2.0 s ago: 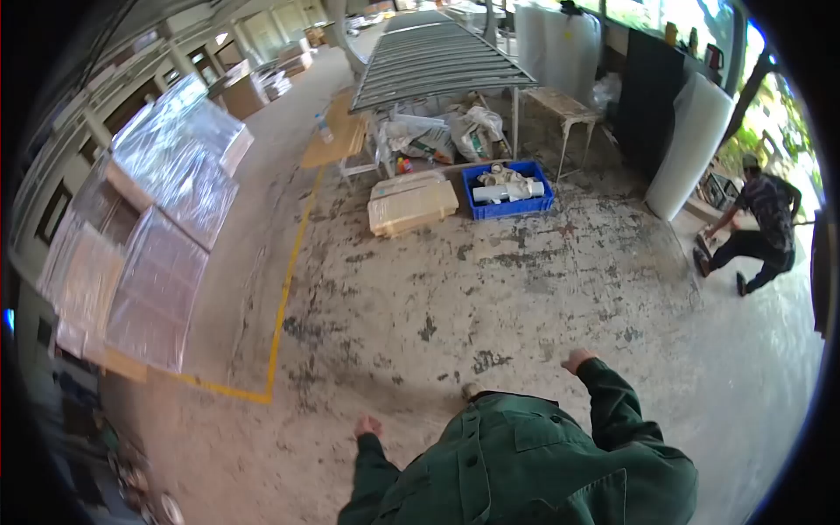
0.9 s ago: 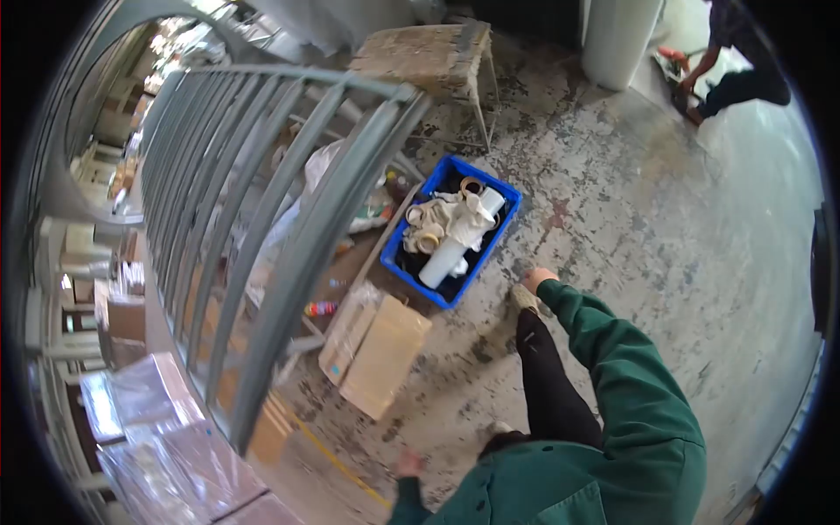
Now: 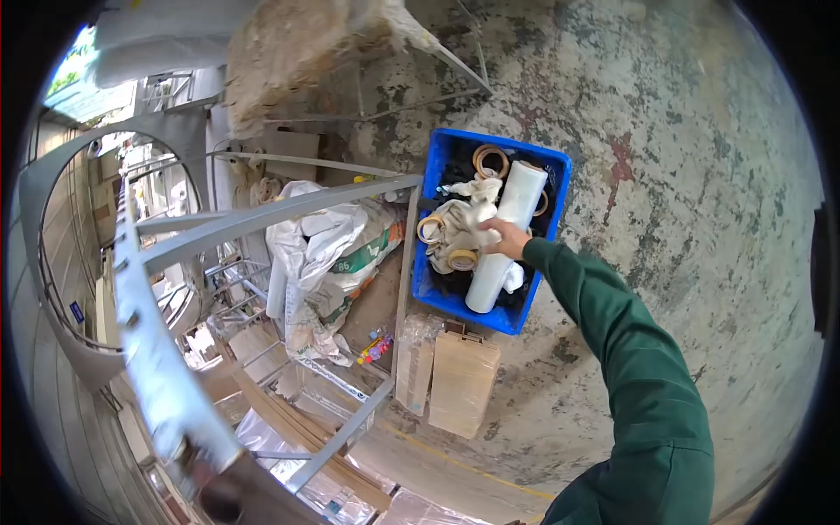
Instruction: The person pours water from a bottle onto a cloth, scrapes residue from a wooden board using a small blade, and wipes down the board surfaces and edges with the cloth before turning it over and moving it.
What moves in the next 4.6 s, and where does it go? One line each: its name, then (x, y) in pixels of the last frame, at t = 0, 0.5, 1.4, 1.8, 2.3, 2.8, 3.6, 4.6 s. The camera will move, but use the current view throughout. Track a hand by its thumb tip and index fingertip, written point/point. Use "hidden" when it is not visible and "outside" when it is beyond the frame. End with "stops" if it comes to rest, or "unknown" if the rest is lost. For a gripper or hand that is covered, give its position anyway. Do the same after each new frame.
white cloth: (483, 218) (482, 493) outside outside outside outside outside outside
plastic water bottle with blue cap: (336, 499) (336, 499) (336, 499) (336, 499) (336, 499) (336, 499) (336, 499) (325, 519)
left hand: (510, 496)/(515, 493) outside outside outside outside outside outside (321, 521)/(316, 521)
right hand: (487, 252)/(481, 228) outside outside outside outside outside outside outside

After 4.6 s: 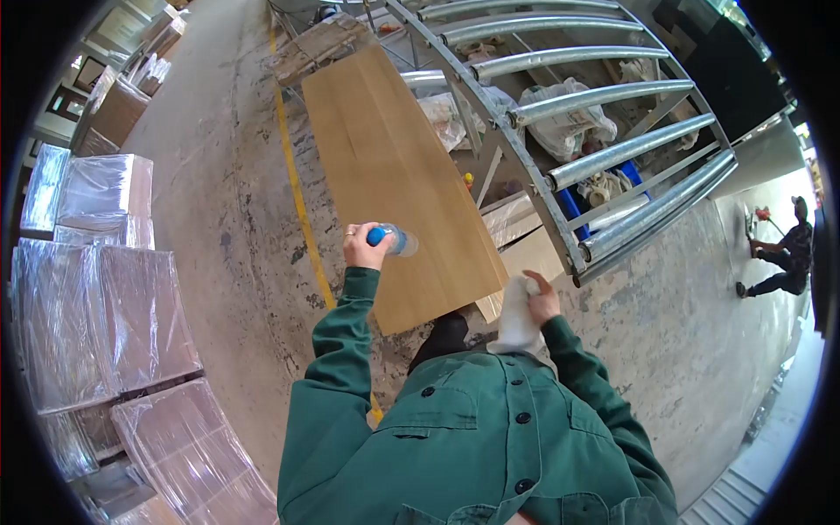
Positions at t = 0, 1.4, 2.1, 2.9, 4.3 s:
white cloth: (516, 318) (454, 339) hidden hidden hidden
wooden board with purple sticker: (394, 184) (388, 197) (391, 205) (402, 247) (619, 253)
left hand: (389, 235)/(376, 227) (382, 304)/(377, 315) (319, 221)/(325, 233) (308, 201)/(313, 207) (424, 283)/(450, 267)
right hand: (531, 290)/(524, 279) (469, 303)/(474, 308) (507, 329)/(496, 326) (541, 350)/(526, 359) (748, 297)/(740, 309)

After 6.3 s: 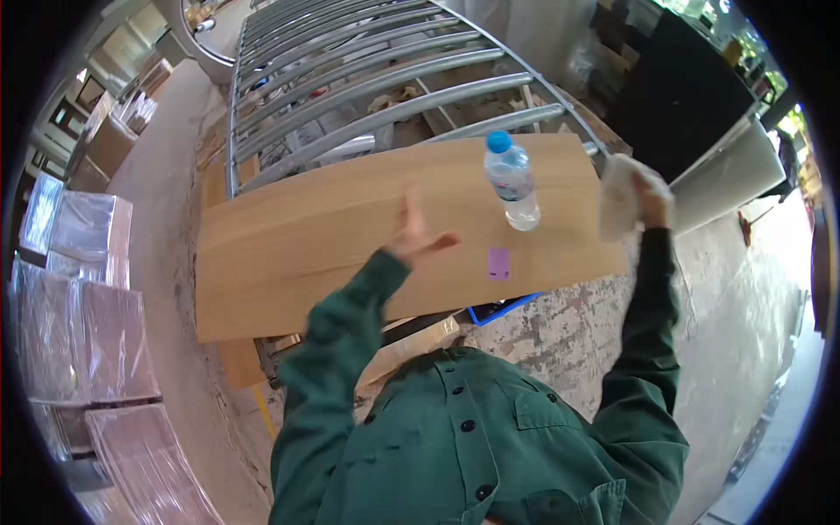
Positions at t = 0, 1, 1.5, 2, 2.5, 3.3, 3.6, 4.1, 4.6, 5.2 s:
white cloth: (625, 197) (540, 249) (489, 271) (490, 266) (621, 186) (488, 147) (489, 144) (551, 144) (565, 132) (583, 151)
plastic water bottle with blue cap: (512, 181) (473, 235) (407, 248) (405, 239) (264, 250) (266, 285) (265, 283) (260, 285) (260, 280) (260, 277)
left hand: (450, 240)/(409, 183) (452, 268)/(463, 203) (394, 246)/(435, 219) (393, 245)/(423, 212) (300, 254)/(267, 235) (302, 280)/(263, 269) (304, 281)/(265, 268) (299, 284)/(261, 271) (295, 282)/(268, 268) (294, 278)/(276, 267)
right hand: (634, 178)/(635, 170) (568, 237)/(559, 221) (521, 246)/(502, 236) (526, 243)/(506, 235) (643, 175)/(632, 164) (462, 147)/(467, 139) (449, 140)/(460, 128) (522, 137)/(528, 125) (538, 139)/(542, 135) (559, 152)/(571, 131)

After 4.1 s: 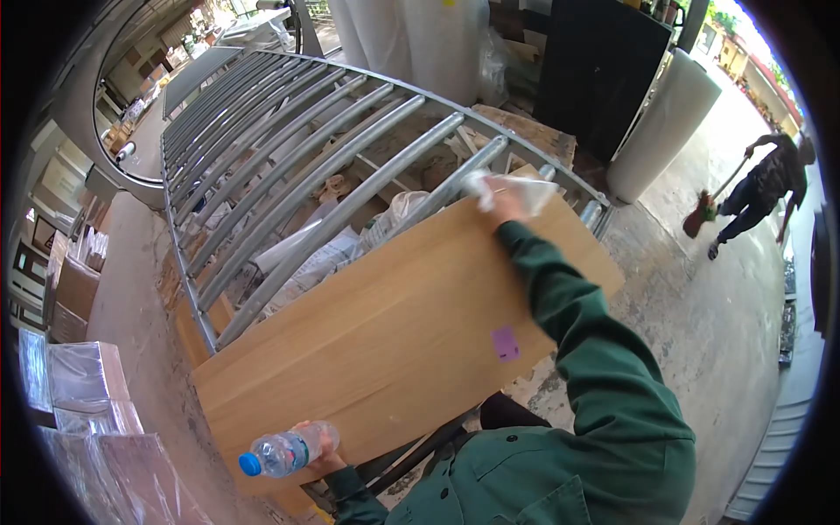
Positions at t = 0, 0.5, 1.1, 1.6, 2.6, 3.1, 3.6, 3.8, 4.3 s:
white cloth: (514, 193) (522, 171) (547, 184) (617, 284) (596, 249) (569, 207) (515, 195) (520, 233) (559, 251)
plastic water bottle with blue cap: (289, 450) (288, 449) (287, 447) (291, 447) (289, 440) (297, 408) stops
left hand: (323, 432)/(280, 432) (319, 434)/(287, 429) (317, 431)/(294, 427) (320, 430)/(299, 425) (319, 425)/(297, 418) (335, 410)/(303, 415) (395, 404)/(376, 405) (407, 391)/(387, 389) (505, 352)/(499, 348)
right hand: (483, 197)/(483, 181) (498, 191)/(500, 183) (523, 196)/(527, 168) (606, 284)/(616, 262) (567, 250)/(578, 232) (531, 206)/(536, 191) (476, 203)/(481, 198) (500, 257)/(491, 231) (529, 266)/(529, 239)

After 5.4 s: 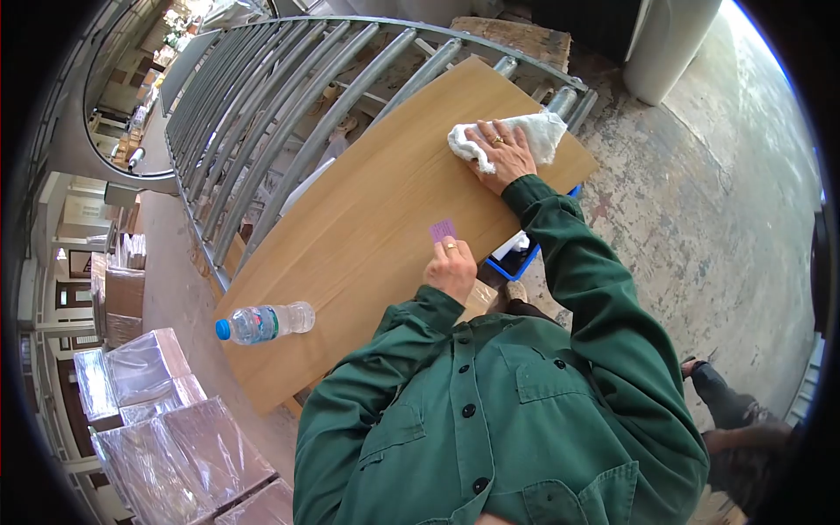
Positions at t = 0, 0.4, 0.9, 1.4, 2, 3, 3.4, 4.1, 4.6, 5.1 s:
white cloth: (509, 139) (509, 140) (509, 141) (509, 142) (508, 140) (508, 139) (508, 140) (506, 141) (515, 118) (413, 212)
left hand: (456, 252)/(453, 249) (465, 250)/(454, 247) (462, 247)/(452, 245) (460, 245)/(453, 248) (468, 248)/(453, 247) (407, 219)/(405, 224) (444, 233)/(435, 221) (454, 232)/(444, 221) (387, 247)/(393, 236) (354, 366)/(359, 351)

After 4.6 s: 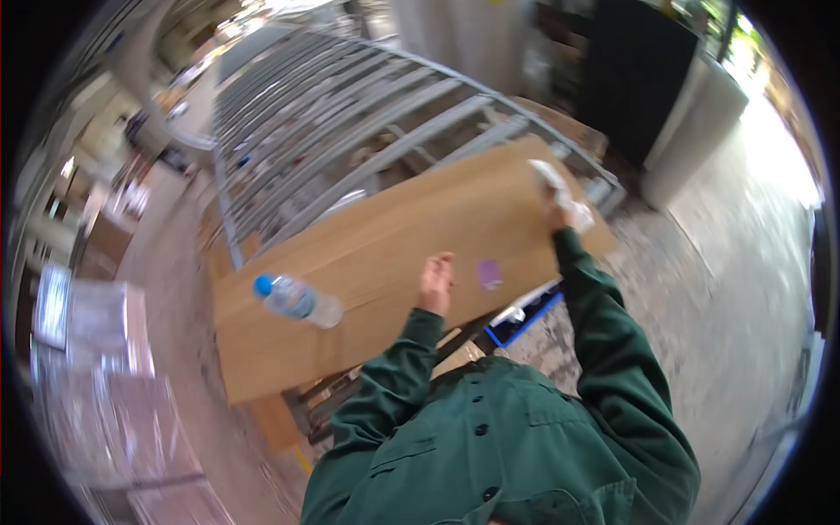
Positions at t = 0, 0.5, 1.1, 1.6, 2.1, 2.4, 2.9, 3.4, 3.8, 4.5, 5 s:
white cloth: (562, 193) (469, 244) (632, 288) (737, 268) (743, 178) (730, 137) (708, 91) (707, 88) (704, 89) (720, 163) (736, 248)
roll of masking tape: hidden hidden hidden (732, 77) (732, 77) (732, 77) (732, 77) (722, 60) hidden hidden hidden
small scraper blade: hidden hidden hidden hidden hidden hidden hidden hidden hidden (694, 69) (712, 157)
left hand: (447, 263)/(453, 257) (383, 364)/(392, 351) (533, 295)/(537, 287) (709, 241)/(707, 248) (705, 154)/(704, 155) (706, 122)/(706, 128) (705, 87)/(707, 88) (705, 86)/(708, 88) (708, 94)/(709, 95) (716, 160)/(714, 162) (737, 262)/(735, 265)
right hand: (545, 191)/(549, 183) (444, 265)/(437, 246) (652, 274)/(642, 259) (746, 264)/(741, 257) (748, 175)/(741, 171) (734, 134)/(727, 132) (730, 74)/(730, 71) (725, 66)/(725, 63) (730, 87)/(730, 83) (699, 74)/(696, 71) (713, 157)/(713, 158)

